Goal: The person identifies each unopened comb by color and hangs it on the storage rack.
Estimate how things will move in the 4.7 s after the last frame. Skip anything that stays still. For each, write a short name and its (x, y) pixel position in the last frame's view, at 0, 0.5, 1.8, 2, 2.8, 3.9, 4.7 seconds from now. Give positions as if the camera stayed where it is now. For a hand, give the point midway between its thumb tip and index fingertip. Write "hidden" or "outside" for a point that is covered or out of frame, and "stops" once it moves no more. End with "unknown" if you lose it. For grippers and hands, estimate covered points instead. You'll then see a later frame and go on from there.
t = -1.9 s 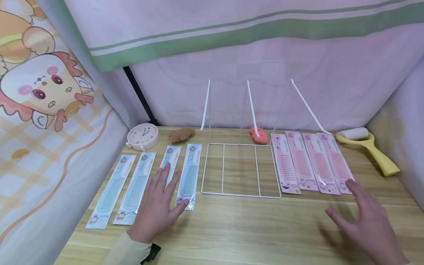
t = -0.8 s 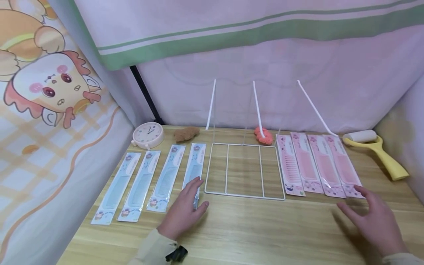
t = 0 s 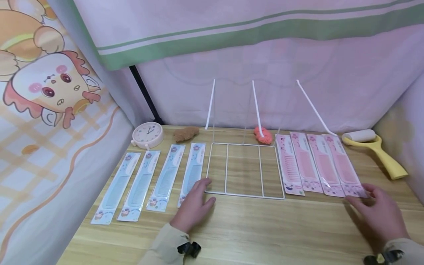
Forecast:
pink comb in packaging: (344, 165) (344, 165) (344, 164) (344, 164) (344, 163) (357, 161) (369, 156)
right hand: (352, 189) (356, 191) (353, 195) (354, 191) (352, 193) (369, 184) (395, 172)

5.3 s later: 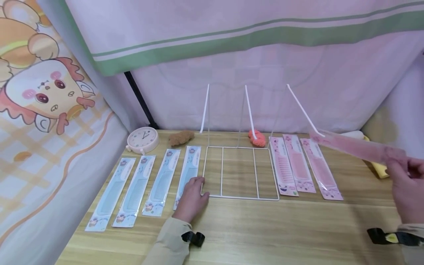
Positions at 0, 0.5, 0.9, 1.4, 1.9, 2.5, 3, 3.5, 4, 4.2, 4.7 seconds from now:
pink comb in packaging: (358, 149) (341, 150) (328, 154) (325, 160) (317, 172) (299, 178) (278, 180) (267, 181) (259, 181) (257, 179) (254, 175)
right hand: (391, 159) (375, 157) (363, 157) (354, 155) (340, 158) (317, 159) (288, 157) (275, 155) (265, 154) (263, 154) (257, 149)

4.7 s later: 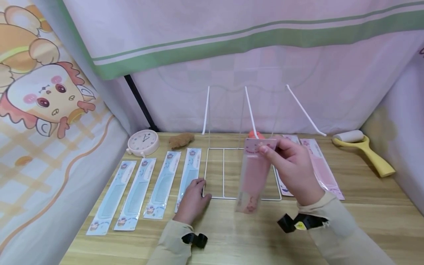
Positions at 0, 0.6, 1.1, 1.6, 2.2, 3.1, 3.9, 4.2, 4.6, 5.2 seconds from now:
pink comb in packaging: (255, 175) (253, 171) (252, 171) (253, 163) (250, 161) (248, 153) (247, 141) (246, 135) (245, 128) (244, 119)
right hand: (258, 149) (256, 145) (256, 144) (255, 142) (259, 142) (255, 132) (252, 119) (251, 113) (250, 106) (248, 98)

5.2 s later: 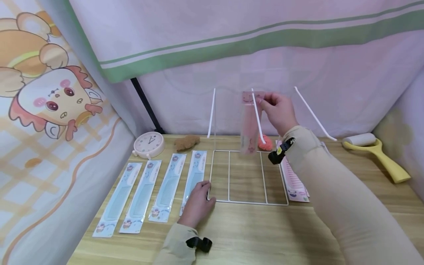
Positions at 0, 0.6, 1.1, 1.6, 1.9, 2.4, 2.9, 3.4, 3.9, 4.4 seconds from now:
right hand: (254, 100) (258, 106) (262, 116) (273, 125) (279, 132) (288, 144) (293, 156) (306, 164) (317, 170) (323, 178)

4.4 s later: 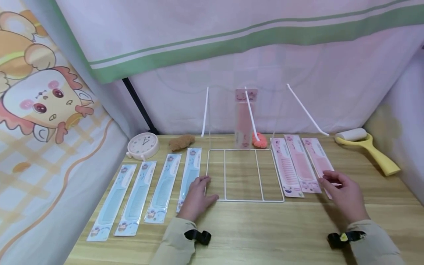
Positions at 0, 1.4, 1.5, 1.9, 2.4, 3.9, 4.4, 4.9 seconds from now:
pink comb in packaging: (322, 165) (326, 167) (327, 166) (331, 165) (341, 161) (359, 167) (344, 180) (310, 182)
right hand: (317, 174) (333, 187) (336, 185) (343, 184) (353, 179) (389, 151) (365, 155) (329, 157)

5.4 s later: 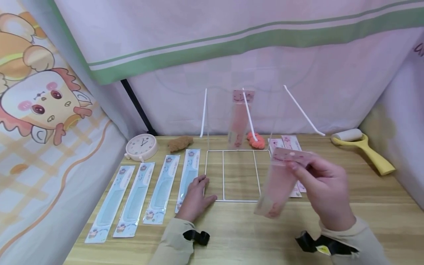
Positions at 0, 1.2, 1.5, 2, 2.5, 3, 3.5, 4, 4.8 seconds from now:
pink comb in packaging: (281, 183) (257, 186) (255, 185) (255, 182) (254, 175) (252, 165) (246, 157) (244, 149) (241, 136)
right hand: (287, 161) (258, 158) (256, 154) (254, 151) (253, 149) (252, 142) (250, 135) (247, 128) (245, 113)

